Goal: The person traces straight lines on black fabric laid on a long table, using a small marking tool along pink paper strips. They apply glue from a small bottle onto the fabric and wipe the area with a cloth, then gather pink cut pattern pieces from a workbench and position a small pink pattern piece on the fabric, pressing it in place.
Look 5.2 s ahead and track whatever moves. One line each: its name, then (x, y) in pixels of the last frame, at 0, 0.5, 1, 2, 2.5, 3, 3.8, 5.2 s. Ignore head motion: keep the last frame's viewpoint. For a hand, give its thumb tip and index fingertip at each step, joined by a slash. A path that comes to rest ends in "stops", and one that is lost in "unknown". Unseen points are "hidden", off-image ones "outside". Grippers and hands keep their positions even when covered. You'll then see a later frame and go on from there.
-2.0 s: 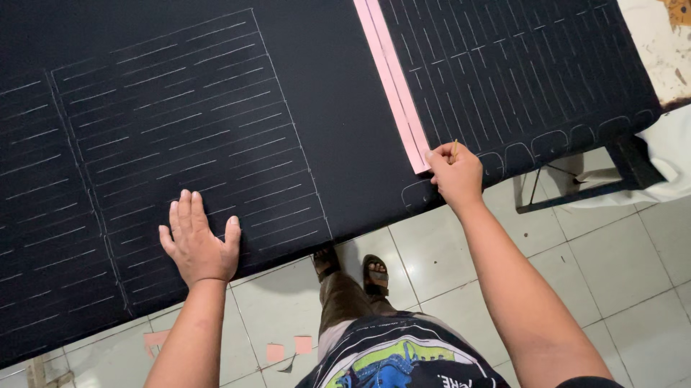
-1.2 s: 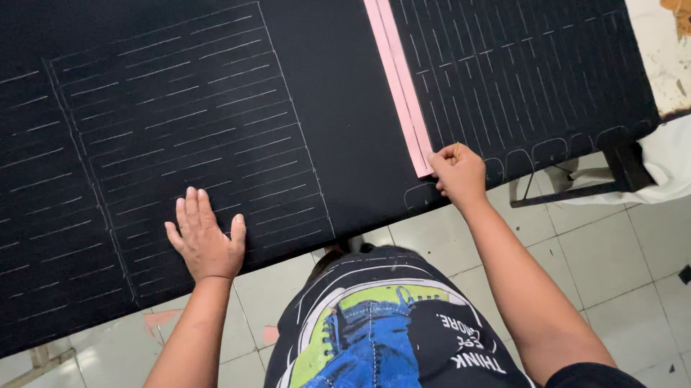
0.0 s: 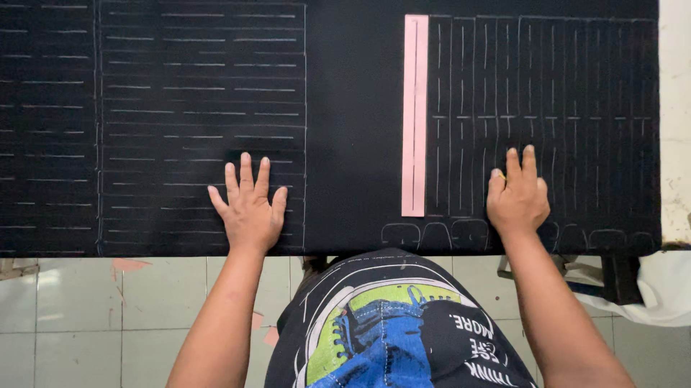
long pink paper strip: (415, 115) (415, 115) (415, 115) (415, 115) (415, 115) (415, 115) (415, 115) (413, 147)
black fabric sheet with traced lines: (324, 119) (318, 142) (313, 148) (321, 139) (309, 153) (297, 159) (307, 148) (307, 148)
thin yellow marking tool: (503, 177) (503, 144) (497, 149) (500, 188) (487, 206) (489, 166) (415, 224) (415, 244)
left hand: (283, 189)/(264, 160) (278, 161)/(258, 131) (267, 169)/(244, 140) (291, 177)/(275, 155) (295, 122)/(274, 90) (338, 132)/(329, 98) (376, 214)/(378, 181) (378, 240)/(384, 186)
right hand: (495, 172)/(511, 148) (496, 139)/(511, 114) (487, 146)/(504, 123) (491, 181)/(506, 157) (479, 203)/(495, 180) (478, 163)/(502, 140) (400, 226)/(412, 202) (409, 249)/(406, 220)

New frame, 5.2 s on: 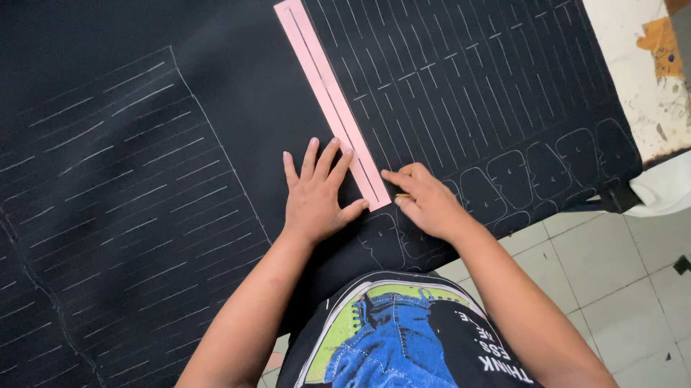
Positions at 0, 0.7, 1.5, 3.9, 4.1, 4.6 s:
thin yellow marking tool: (403, 195) (403, 200) (404, 202) hidden hidden (433, 204)
left hand: (365, 207)/(348, 151) (364, 208)/(345, 153) (363, 209)/(346, 153) (364, 209)/(356, 170) (364, 207)/(356, 168) (361, 196)/(354, 156)
right hand: (399, 202)/(385, 176) (393, 208)/(383, 180) (396, 210)/(385, 182) outside (411, 230)/(414, 218) (423, 203)/(430, 203)

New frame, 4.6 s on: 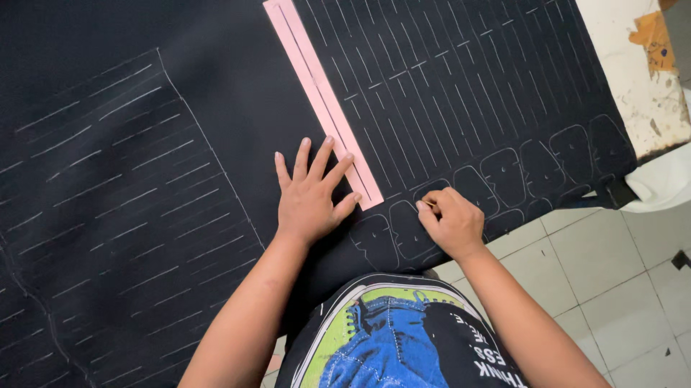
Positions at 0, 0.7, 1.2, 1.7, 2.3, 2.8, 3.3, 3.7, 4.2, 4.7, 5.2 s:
long pink paper strip: (325, 102) (324, 81) (298, 84) (278, 99) (273, 107) (265, 116) (273, 123) (280, 125) (278, 118) (281, 110) (285, 110)
thin yellow marking tool: (430, 204) (425, 177) (417, 159) (443, 154) (425, 157) (414, 168) (392, 155) (364, 188) (365, 182) (328, 91) (314, 90)
left hand: (358, 196)/(351, 157) (357, 171)/(349, 133) (329, 174)/(321, 135) (319, 184)/(308, 148) (307, 192)/(303, 160) (304, 200)/(296, 169) (310, 210)/(302, 176) (318, 215)/(309, 181) (317, 203)/(309, 172) (331, 180)/(313, 164) (336, 186)/(323, 166)
right hand: (420, 203)/(427, 203) (419, 175)/(424, 177) (416, 166)/(411, 164) (431, 144)/(423, 149) (423, 164)/(416, 166) (416, 176)/(410, 178) (397, 159)/(388, 153) (368, 195)/(359, 187) (368, 189)/(360, 183) (331, 91)/(323, 89) (313, 84)/(311, 86)

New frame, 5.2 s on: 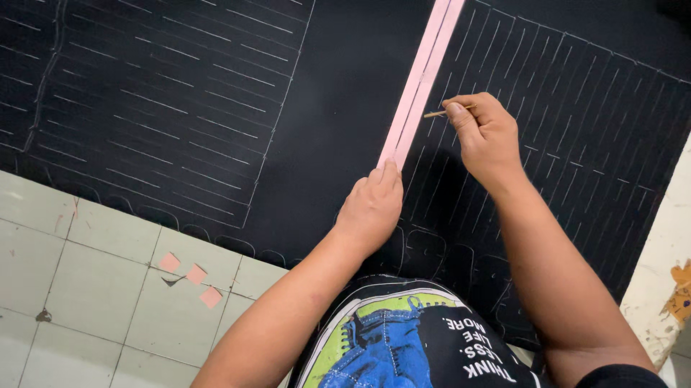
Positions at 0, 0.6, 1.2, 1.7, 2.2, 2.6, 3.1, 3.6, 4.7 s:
thin yellow marking tool: (449, 111) hidden hidden hidden (437, 85) (420, 100) (412, 106) (382, 203) (487, 183)
left hand: (391, 194)/(396, 170) (373, 193)/(390, 178) (373, 195)/(391, 180) (376, 196)/(391, 178) (396, 201)/(393, 185) (402, 201)/(400, 176) (405, 204)/(404, 175) (430, 235)/(435, 216) (401, 202)/(404, 179)
right hand: (455, 107)/(450, 106) (416, 141)/(397, 104) (415, 142)/(400, 105) (418, 137)/(401, 100) (434, 79)/(436, 87) (419, 94)/(419, 95) (409, 110)/(414, 108) (382, 211)/(377, 204) (478, 184)/(459, 187)

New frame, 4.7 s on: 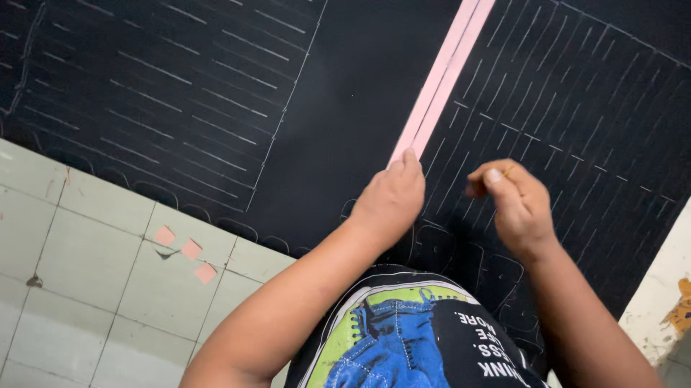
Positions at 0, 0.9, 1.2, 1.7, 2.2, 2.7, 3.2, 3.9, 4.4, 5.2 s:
long pink paper strip: (434, 94) (419, 81) (421, 80) (621, 136) stops
thin yellow marking tool: (499, 175) hidden hidden (498, 155) (354, 180) (194, 207) hidden hidden hidden hidden
left hand: (408, 188)/(412, 165) (372, 172)/(355, 135) (378, 167)/(379, 152) (346, 199)/(341, 176) (308, 207)/(312, 189) (152, 224)/(169, 215) (8, 190)/(19, 180) outside outside outside
right hand: (490, 175)/(470, 177) (428, 198)/(426, 182) (421, 185)/(422, 172) (477, 160)/(502, 147) (371, 184)/(360, 163) (213, 218)/(202, 198) (116, 26)/(117, 10) outside outside outside

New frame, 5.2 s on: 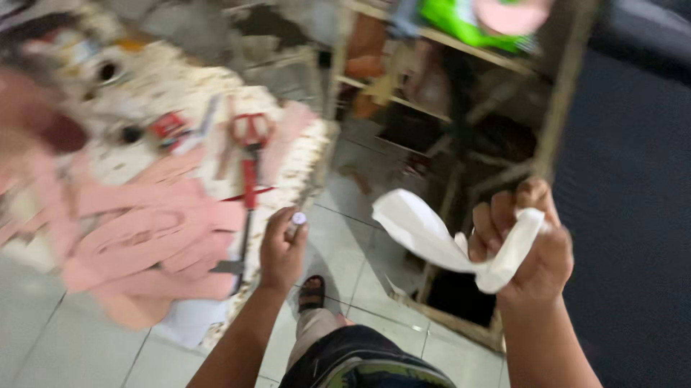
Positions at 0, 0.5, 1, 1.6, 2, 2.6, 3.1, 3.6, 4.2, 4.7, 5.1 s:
small glue bottle with red label: (295, 224) outside outside outside outside outside outside outside outside outside outside
white wiping cloth: (464, 246) outside outside outside outside outside outside outside outside outside outside
left hand: (305, 225)/(296, 208) outside/(583, 383) outside outside outside outside outside outside outside outside outside
right hand: (548, 221)/(523, 219) outside outside outside outside outside outside outside outside outside outside

